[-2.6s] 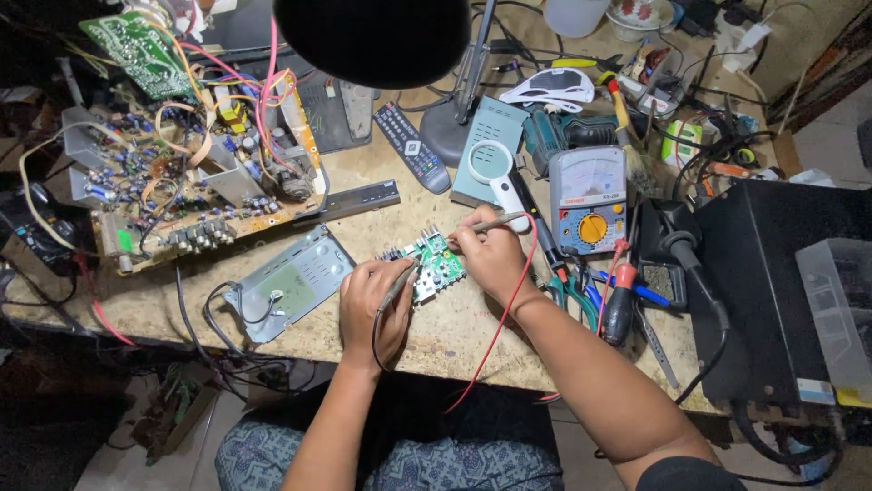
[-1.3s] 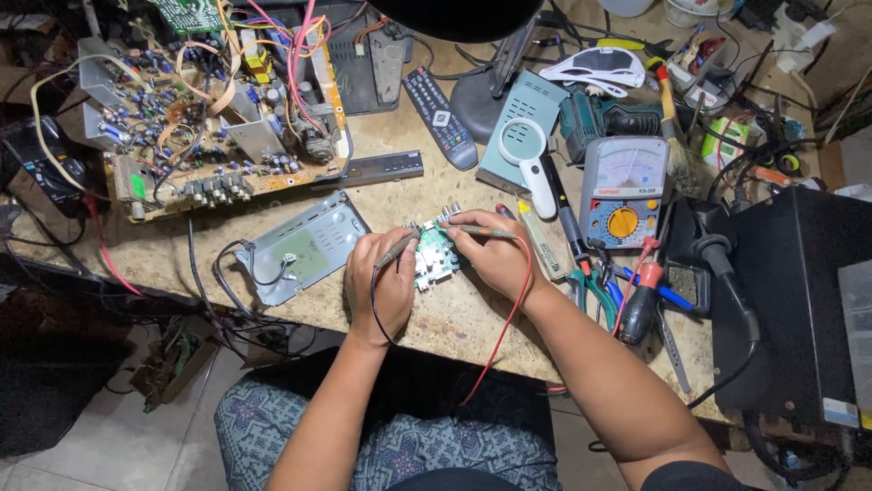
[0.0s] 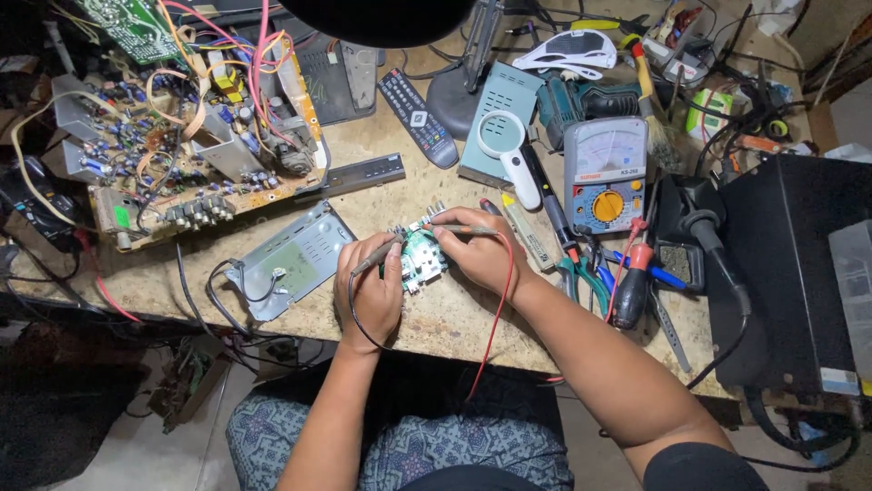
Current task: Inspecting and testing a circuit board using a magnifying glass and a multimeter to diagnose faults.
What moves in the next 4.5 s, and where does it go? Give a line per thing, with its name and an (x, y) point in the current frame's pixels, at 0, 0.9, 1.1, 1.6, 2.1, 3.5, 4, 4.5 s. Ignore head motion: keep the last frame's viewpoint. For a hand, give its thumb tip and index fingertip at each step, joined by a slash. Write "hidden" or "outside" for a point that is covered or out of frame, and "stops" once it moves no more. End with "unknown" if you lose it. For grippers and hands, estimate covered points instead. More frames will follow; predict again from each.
multimeter probe with black lead: (375, 255) (375, 256) (374, 257) (368, 257) (351, 255) (363, 251) (365, 250) (358, 253)
left hand: (395, 244)/(394, 239) (395, 246)/(394, 239) (395, 245)/(394, 238) (388, 245)/(389, 242) (372, 245)/(375, 245) (381, 242)/(380, 243) stops

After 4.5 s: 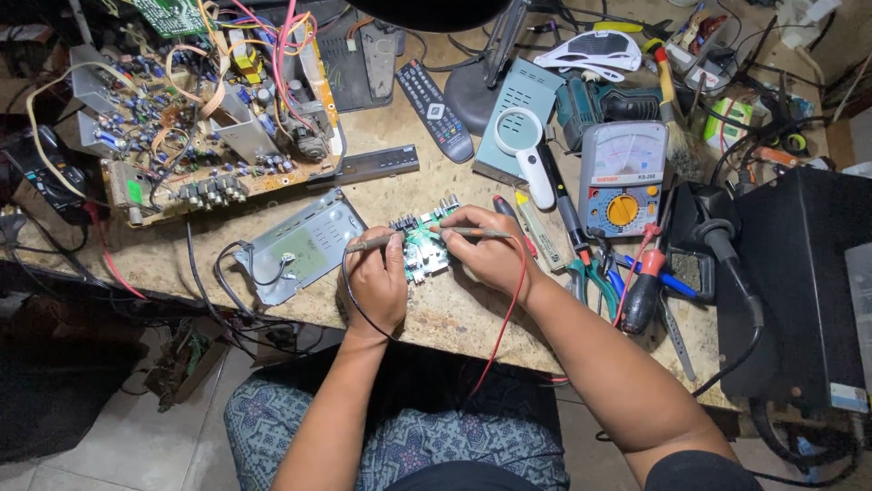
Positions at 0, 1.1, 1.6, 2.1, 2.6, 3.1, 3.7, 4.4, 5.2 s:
right hand: (447, 234)/(440, 224) (440, 242)/(433, 235) (448, 237)/(440, 230) (445, 237)/(438, 230) (445, 236)/(438, 231) (449, 234)/(443, 228) (448, 236)/(443, 230) (447, 235)/(442, 230) (457, 219)/(450, 204)

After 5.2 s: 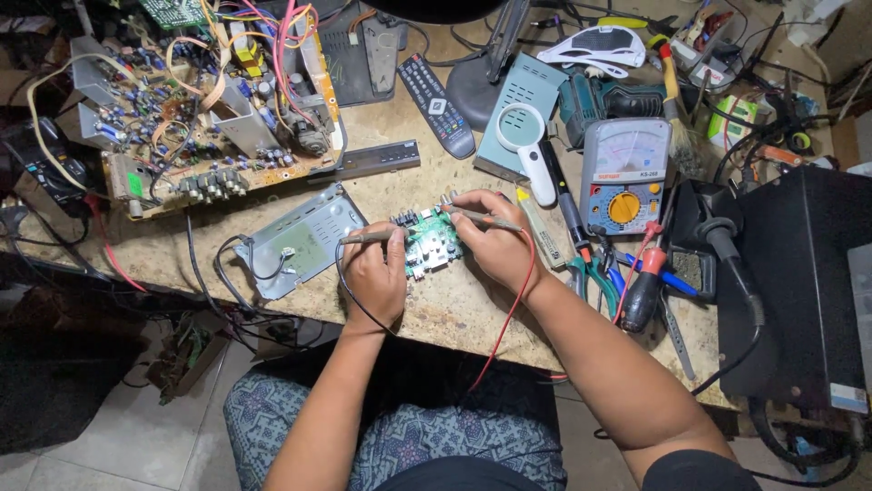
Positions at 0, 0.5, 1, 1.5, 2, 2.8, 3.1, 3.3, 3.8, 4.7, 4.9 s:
multimeter probe with black lead: (369, 237) (375, 238) (388, 242) (394, 242) (398, 242) (395, 241) (397, 242) (397, 241) (383, 239) stops
left hand: (398, 230)/(400, 234) (403, 231)/(405, 234) (416, 235)/(414, 237) (419, 235)/(417, 234) (423, 235)/(422, 229) (421, 235)/(420, 230) (422, 235)/(420, 229) (422, 235)/(420, 230) (410, 231)/(413, 232) stops
right hand: (457, 214)/(451, 199) (460, 202)/(458, 195) (458, 218)/(458, 216) (458, 216)/(458, 213) (458, 219)/(459, 215) (459, 218)/(460, 214) (459, 218)/(460, 216) (458, 219)/(458, 215) (456, 218)/(456, 216) (449, 226)/(447, 222) (449, 229)/(448, 223)

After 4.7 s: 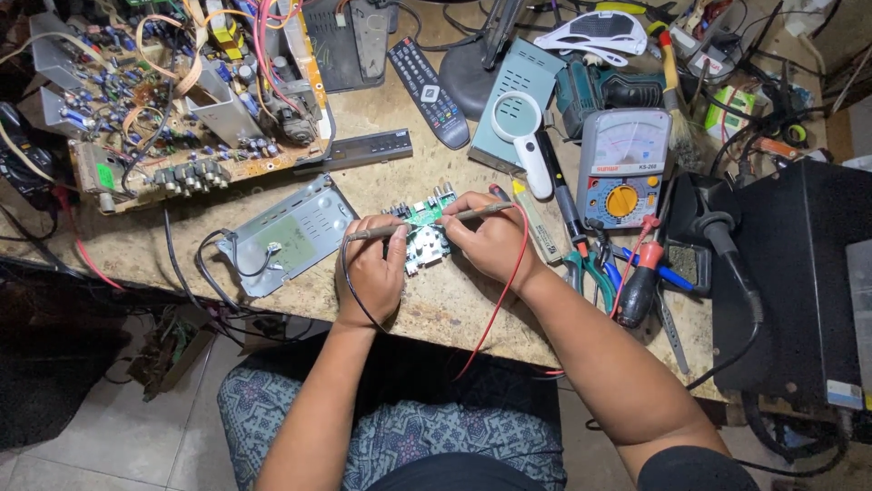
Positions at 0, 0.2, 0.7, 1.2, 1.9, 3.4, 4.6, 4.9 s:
multimeter probe with black lead: (376, 232) (377, 232) (351, 234) (343, 238) (311, 249) (321, 252) (319, 252) (318, 262)
multimeter probe with red lead: (478, 211) (475, 214) (501, 196) (483, 211) (497, 202) (503, 200) (500, 202) (506, 206)
left hand: (400, 226)/(402, 229) (402, 227)/(403, 229) (375, 222)/(379, 221) (366, 225)/(371, 223) (340, 235)/(351, 230) (327, 245)/(339, 233) (344, 240)/(357, 232) (340, 249)/(357, 239)
right hand: (444, 220)/(442, 215) (444, 223)/(443, 217) (474, 184)/(464, 174) (459, 205)/(457, 197) (459, 201)/(468, 183) (467, 197)/(470, 184) (462, 203)/(472, 182) (468, 193)/(475, 178)

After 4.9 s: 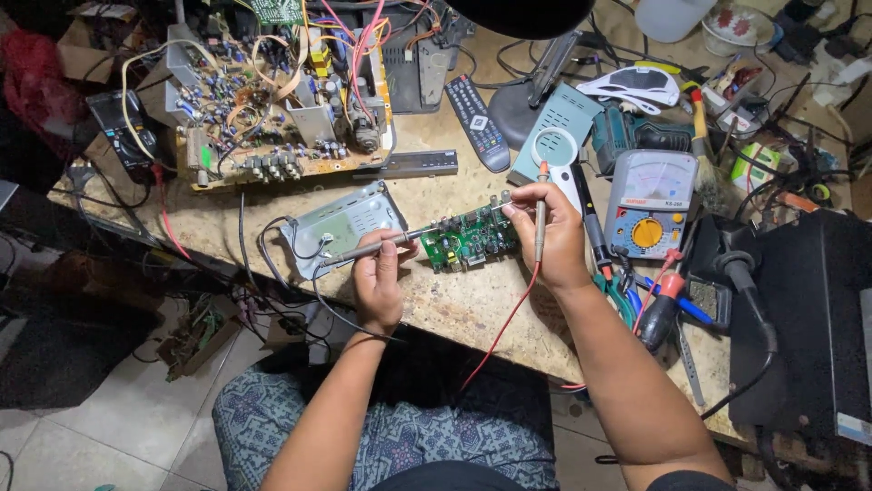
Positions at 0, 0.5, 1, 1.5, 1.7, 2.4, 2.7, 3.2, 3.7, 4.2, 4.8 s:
small green circuit board: (469, 237) (474, 211) (455, 226) (440, 230) (444, 227) (462, 247) (461, 247) (458, 249) (459, 247) (459, 247) (458, 236)
multimeter probe with black lead: (368, 250) (380, 248) (422, 271) (408, 272) (395, 269) (392, 267) stops
multimeter probe with red lead: (540, 220) (539, 221) (509, 239) (524, 234) (527, 222) (528, 223) (534, 223) (521, 226) (523, 224) (525, 222) (535, 224)
left hand: (389, 240)/(403, 235) (401, 239)/(411, 225) (473, 282)/(445, 244) (440, 261)/(427, 246) (431, 257)/(416, 244) (416, 247)/(409, 235) (414, 245)/(405, 234) (419, 244)/(406, 231) (417, 245)/(407, 233) (417, 245)/(406, 233) (413, 238)/(402, 232)
right hand: (507, 204)/(515, 192) (504, 212)/(517, 200) (466, 248)/(480, 219) (483, 223)/(492, 209) (492, 217)/(503, 199) (493, 215)/(502, 199) (499, 209)/(505, 198) (492, 219)/(494, 204) (500, 215)/(495, 203) (501, 216)/(495, 207) (509, 212)/(505, 200)

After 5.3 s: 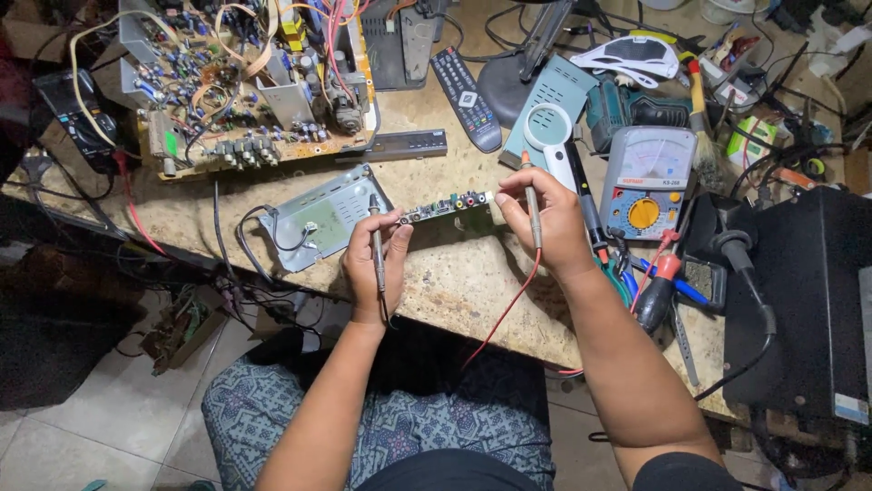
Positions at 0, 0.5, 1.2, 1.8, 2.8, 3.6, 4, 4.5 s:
small green circuit board: (446, 218) (453, 216) (454, 202) (455, 202) (454, 204) (456, 205) (458, 205) (457, 229)
multimeter probe with black lead: (377, 251) (384, 254) (389, 253) (395, 255) (400, 253) (400, 251) (402, 248) (420, 249)
multimeter probe with red lead: (531, 207) (522, 212) (527, 205) (526, 205) (521, 205) (522, 204) (521, 206) (503, 221)
left hand: (406, 223)/(396, 220) (417, 233)/(403, 224) (418, 244)/(405, 222) (419, 245)/(410, 224) (419, 248)/(413, 224) (419, 250)/(413, 222) (420, 250)/(415, 222) (423, 237)/(421, 206)
right hand: (503, 200)/(502, 185) (496, 202)/(497, 190) (492, 210)/(508, 184) (494, 209)/(508, 178) (493, 209)/(503, 180) (494, 210)/(502, 177) (496, 213)/(503, 179) (490, 236)/(491, 203)

